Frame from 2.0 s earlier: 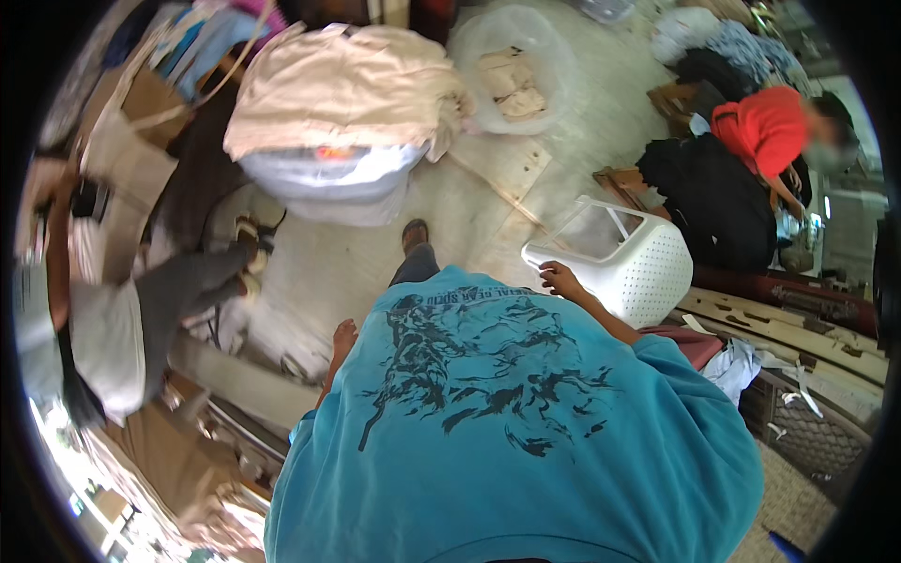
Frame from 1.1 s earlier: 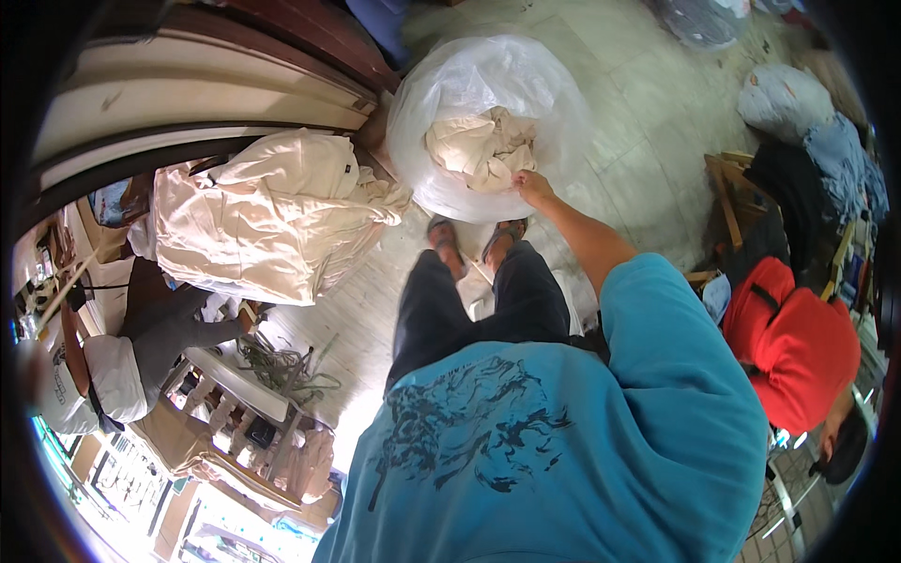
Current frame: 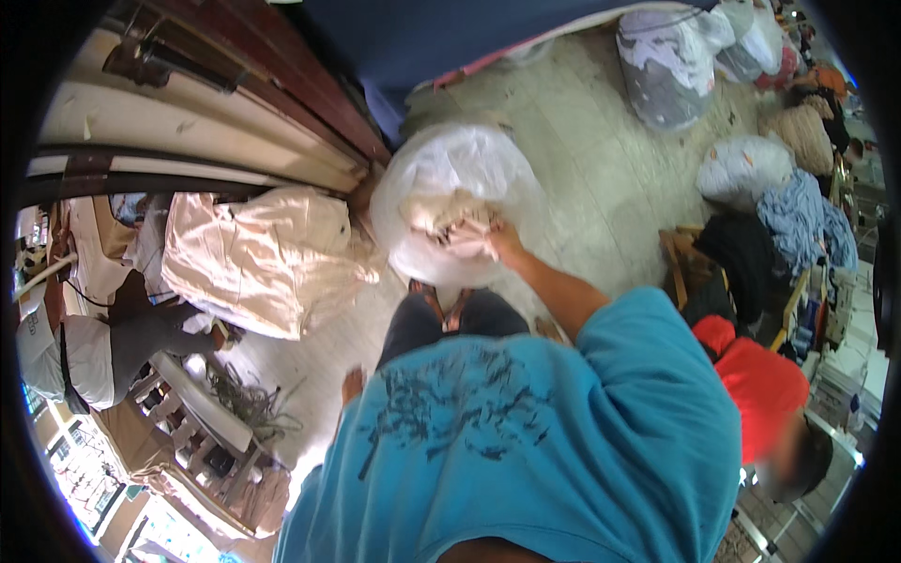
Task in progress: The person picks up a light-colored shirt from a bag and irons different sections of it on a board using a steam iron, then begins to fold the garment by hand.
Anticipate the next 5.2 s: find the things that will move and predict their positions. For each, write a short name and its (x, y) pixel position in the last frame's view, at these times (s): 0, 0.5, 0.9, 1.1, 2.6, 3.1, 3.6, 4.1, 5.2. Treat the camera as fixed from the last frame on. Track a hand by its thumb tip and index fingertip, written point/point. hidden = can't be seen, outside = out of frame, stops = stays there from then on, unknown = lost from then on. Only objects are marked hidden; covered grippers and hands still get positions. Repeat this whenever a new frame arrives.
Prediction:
cream long-sleeved shirt: (467, 232) (501, 232) (618, 99) (631, 25) hidden hidden hidden outside outside
left hand: (365, 365)/(367, 360) (463, 260)/(454, 241) (495, 207)/(485, 199) outside outside unknown
right hand: (482, 234)/(487, 229) (532, 207)/(556, 192) (732, 25)/(730, 11) unknown

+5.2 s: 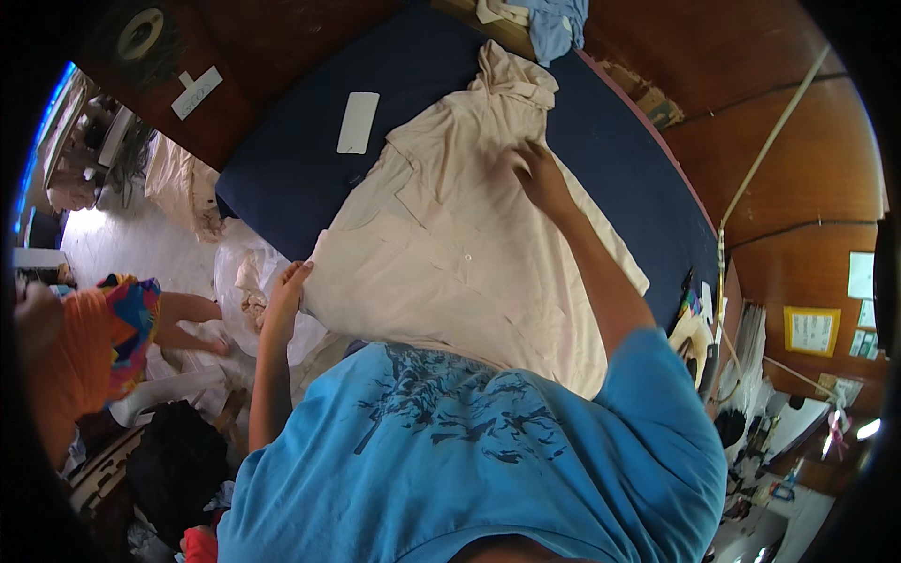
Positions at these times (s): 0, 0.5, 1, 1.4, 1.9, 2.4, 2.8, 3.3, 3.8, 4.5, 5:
cream long-sleeved shirt: (465, 246) (481, 260) (463, 272) (559, 407) (573, 348) (455, 219) (485, 238) (500, 227) (502, 216) (514, 224) (527, 204)
left hand: (313, 265)/(315, 272) (314, 253)/(314, 253) (97, 123)/(79, 110) unknown
right hand: (517, 174)/(510, 153) (537, 116)/(538, 106) (702, 273)/(712, 248) (784, 355)/(796, 354) (762, 399)/(774, 390) (660, 322)/(676, 315) (627, 329)/(646, 321) (660, 323)/(652, 322) (667, 321)/(663, 310) (657, 325)/(667, 320) (683, 306)/(695, 291)

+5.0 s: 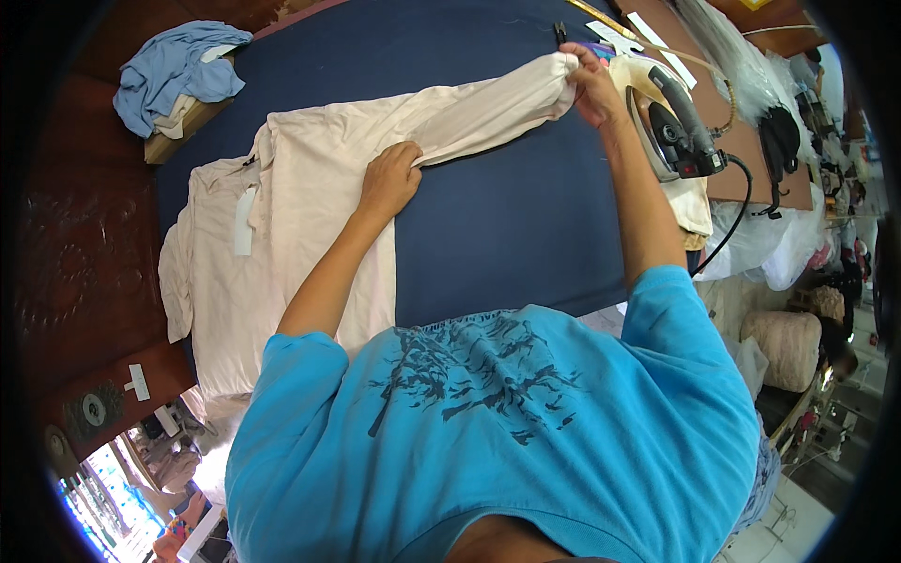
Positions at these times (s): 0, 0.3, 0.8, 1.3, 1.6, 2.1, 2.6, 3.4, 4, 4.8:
cream long-sleeved shirt: (310, 197) (311, 212) (315, 211) (312, 216) (313, 213) (324, 216) (331, 222) (322, 228) (317, 231) (322, 221)
left hand: (412, 168)/(418, 154) (400, 193)/(401, 182) (392, 190)/(391, 180) (396, 192)/(394, 183) (395, 192)/(393, 183) (403, 229)/(405, 217) (343, 125)/(342, 118) (303, 122)/(283, 123) (285, 129)/(291, 130) (295, 127)/(282, 119)
right hand: (567, 73)/(560, 47) (591, 98)/(580, 74) (523, 127)/(531, 114) (548, 89)/(545, 87) (565, 62)/(560, 58) (597, 201)/(594, 198) (564, 137)/(568, 126) (566, 116)/(572, 121) (564, 122)/(574, 130) (562, 119)/(572, 112)

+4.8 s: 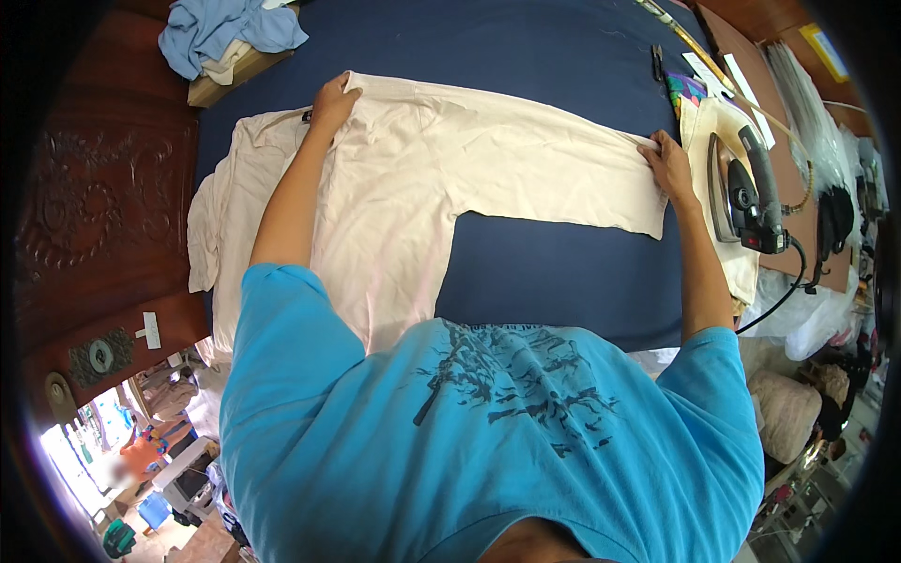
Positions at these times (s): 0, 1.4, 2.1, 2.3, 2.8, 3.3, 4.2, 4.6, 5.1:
cream long-sleeved shirt: (373, 197) (354, 182) (405, 182) (399, 201) (352, 193) (350, 210) (311, 192) (327, 193) (327, 193)
left hand: (360, 90)/(348, 79) (436, 224)/(446, 214) (431, 79)/(435, 75) (452, 98)/(452, 84) (461, 205)/(466, 195) (468, 294)/(469, 278) (328, 379)/(323, 372) (380, 390)/(376, 377) (411, 421)/(410, 411)
right hand: (642, 149)/(653, 144) (619, 167)/(632, 143) (639, 119)/(645, 110) (671, 179)/(683, 171) (672, 202)/(669, 199) (536, 204)/(532, 187) (288, 312)/(261, 294) stops

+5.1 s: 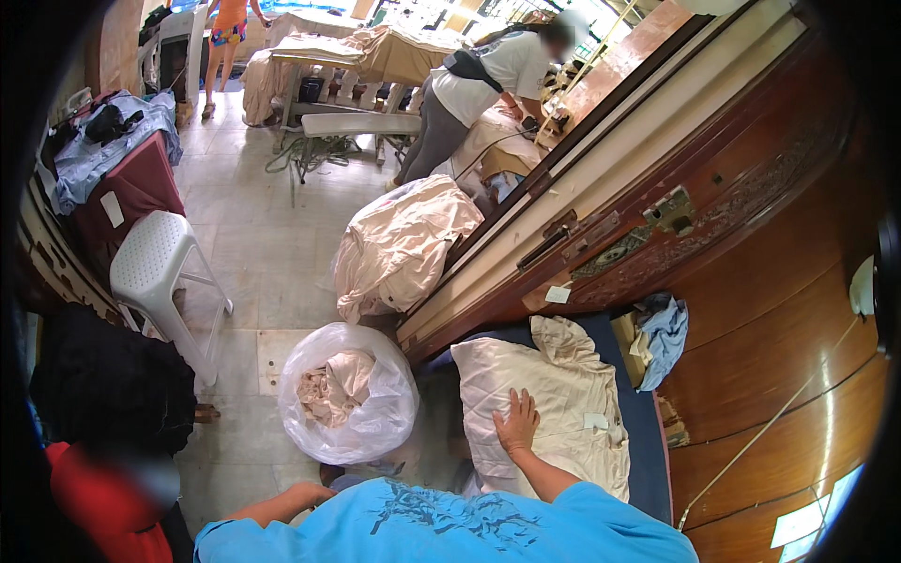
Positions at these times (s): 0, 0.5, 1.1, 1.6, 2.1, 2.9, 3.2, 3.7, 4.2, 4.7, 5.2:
cream long-sleeved shirt: (549, 408) (549, 408) (549, 408) (549, 408) (549, 408) (530, 422) (521, 408) (521, 452) (516, 451) (522, 452) (528, 451)
steam iron with grey handle: outside outside outside outside outside outside outside (624, 514) (627, 501) (622, 502) (626, 493)
left hand: (335, 507)/(333, 498) (339, 509)/(336, 499) (378, 517)/(373, 504) (579, 510)/(583, 487) (572, 530)/(586, 521) (599, 508)/(612, 500) (609, 475)/(622, 467) (612, 463)/(614, 454) (610, 452)/(608, 445) (610, 452)/(607, 445) (614, 451)/(615, 442)
right hand: (494, 413)/(514, 390) (493, 410)/(512, 387) (529, 451)/(552, 428) (587, 509)/(608, 495) (592, 554)/(611, 545) outside outside/(646, 558) (633, 497)/(636, 499) (637, 480)/(636, 486) (636, 478)/(633, 484) (636, 470)/(636, 474)

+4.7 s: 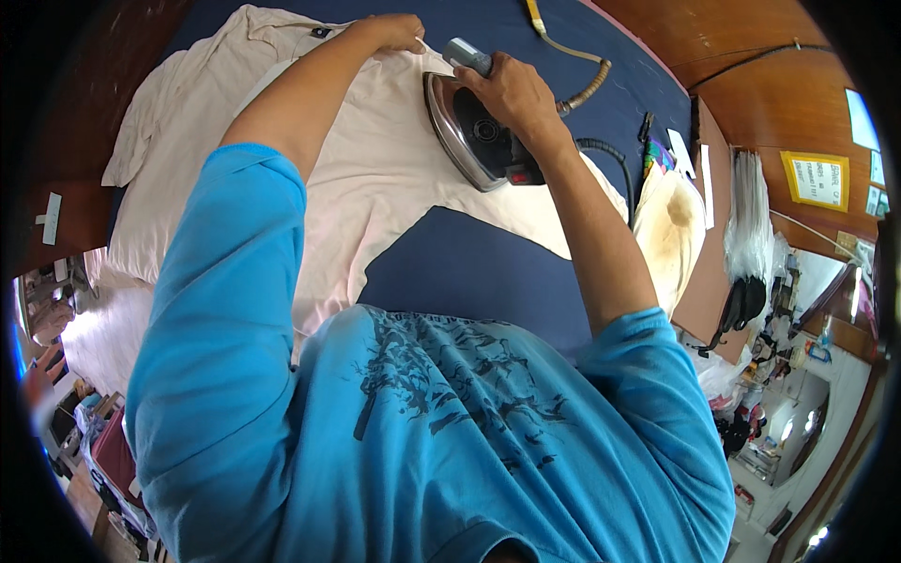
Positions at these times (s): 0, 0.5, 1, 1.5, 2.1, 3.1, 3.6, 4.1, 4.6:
cream long-sleeved shirt: (345, 155) (343, 150) (297, 155) (300, 163) (308, 163) (514, 98) (514, 98) (514, 98) (355, 162)
steam iron with grey handle: (479, 127) (484, 100) (482, 159) (475, 159) (491, 126) (594, 210) (583, 213) (504, 119) (572, 199)
left hand: (419, 51)/(405, 47) (420, 45)/(409, 33) (402, 87)/(393, 81) (404, 88)/(396, 86) (404, 88)/(397, 81) (429, 204)/(472, 176) (212, 557)/outside unknown
right hand: (462, 66)/(490, 71) (464, 46)/(487, 47) (463, 103)/(492, 99) (462, 100)/(491, 93) (483, 69)/(503, 65) (604, 171)/(616, 184) (576, 173)/(591, 171) (472, 69)/(494, 64) (562, 160)/(567, 130)

